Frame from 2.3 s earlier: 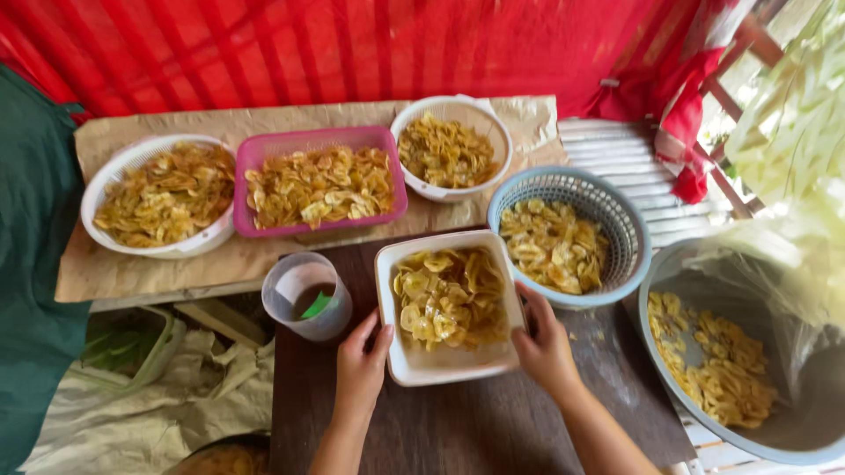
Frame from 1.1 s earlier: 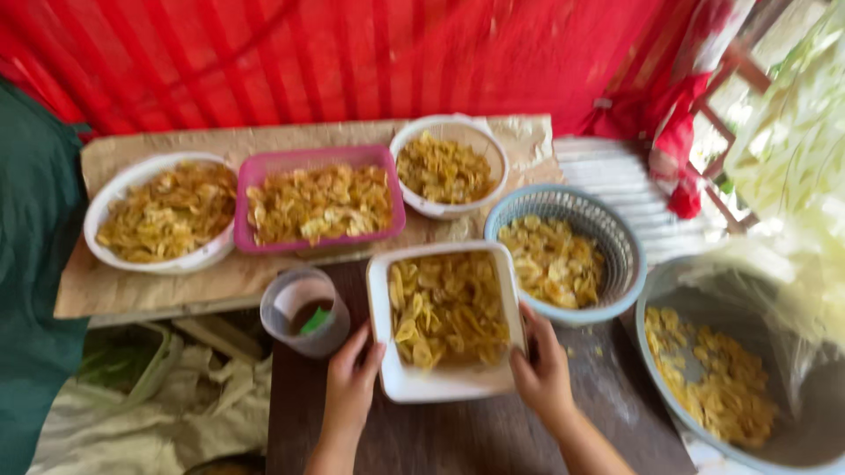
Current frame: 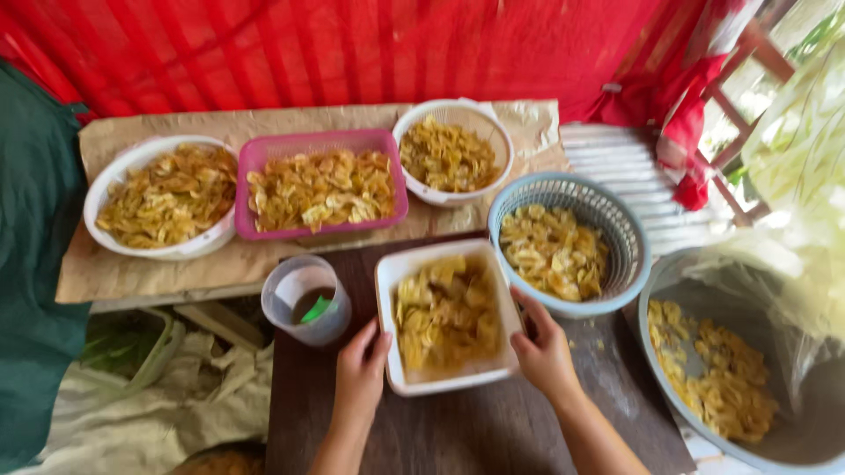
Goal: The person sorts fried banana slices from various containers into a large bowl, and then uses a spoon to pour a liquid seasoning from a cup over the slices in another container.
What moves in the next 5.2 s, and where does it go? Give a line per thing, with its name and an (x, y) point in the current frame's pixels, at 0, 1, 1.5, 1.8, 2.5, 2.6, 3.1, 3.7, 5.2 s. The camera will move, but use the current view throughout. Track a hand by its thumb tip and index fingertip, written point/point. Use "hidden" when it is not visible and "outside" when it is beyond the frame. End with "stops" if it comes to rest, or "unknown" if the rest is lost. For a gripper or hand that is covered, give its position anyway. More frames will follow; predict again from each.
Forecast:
white square tub of banana slices: (448, 315) (451, 315) (441, 317) (440, 315) (439, 317) (440, 314) (441, 315) (438, 306) (439, 301)
left hand: (390, 340)/(387, 320) (393, 342)/(390, 322) (383, 338)/(381, 319) (378, 329)/(374, 310) (382, 340)/(377, 323) (377, 332)/(371, 314) (380, 331)/(374, 313) (379, 335)/(373, 317) (379, 326)/(374, 304)

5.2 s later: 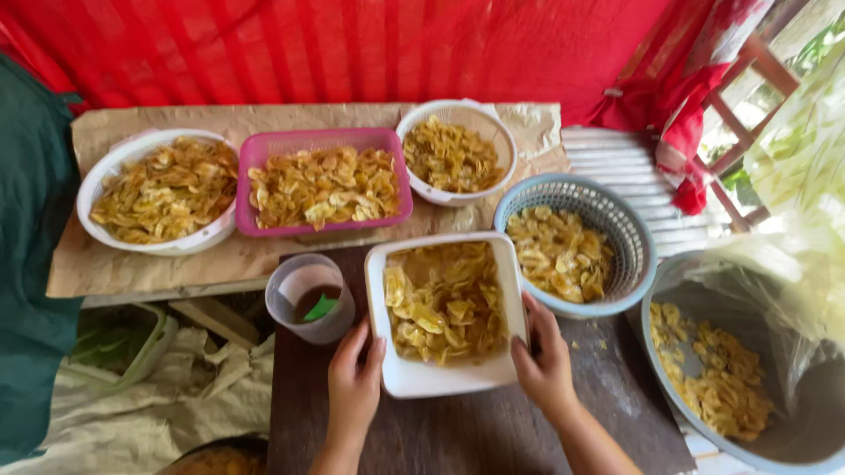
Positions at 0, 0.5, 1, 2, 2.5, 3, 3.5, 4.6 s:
white square tub of banana slices: (445, 314) (446, 326) (445, 317) (450, 322) (458, 343) (468, 348) (472, 349) (457, 348)
pink rectangular basket: (323, 182) (323, 182) (323, 182) (323, 182) (323, 182) (320, 190) (333, 156) (499, 73)
left hand: (384, 340)/(379, 317) (388, 350)/(382, 329) (387, 343)/(382, 322) (390, 355)/(383, 335) (400, 357)/(391, 337) (401, 360)/(393, 334) (403, 362)/(390, 336) (423, 181)/(396, 168)
right hand: (516, 342)/(522, 296) (519, 357)/(525, 311) (519, 351)/(523, 303) (523, 351)/(524, 303) (461, 247)/(468, 233) (388, 213)/(387, 212) (415, 195)/(412, 195) (570, 113)/(565, 81)

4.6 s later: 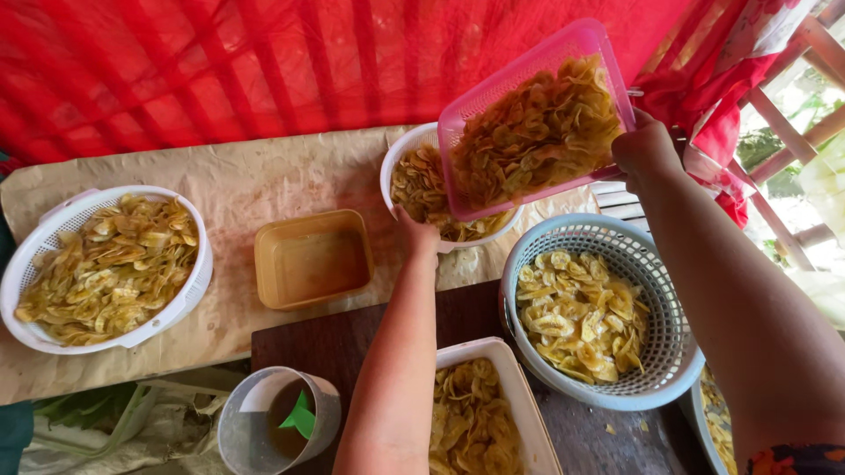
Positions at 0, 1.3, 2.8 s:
pink rectangular basket: (535, 123) (540, 84) (501, 77)
left hand: (430, 225)/(397, 209) (463, 237)/(403, 201) (470, 194)/(415, 151)
right hand: (624, 156)/(617, 109) (623, 100)/(619, 50) (565, 148)/(535, 92)

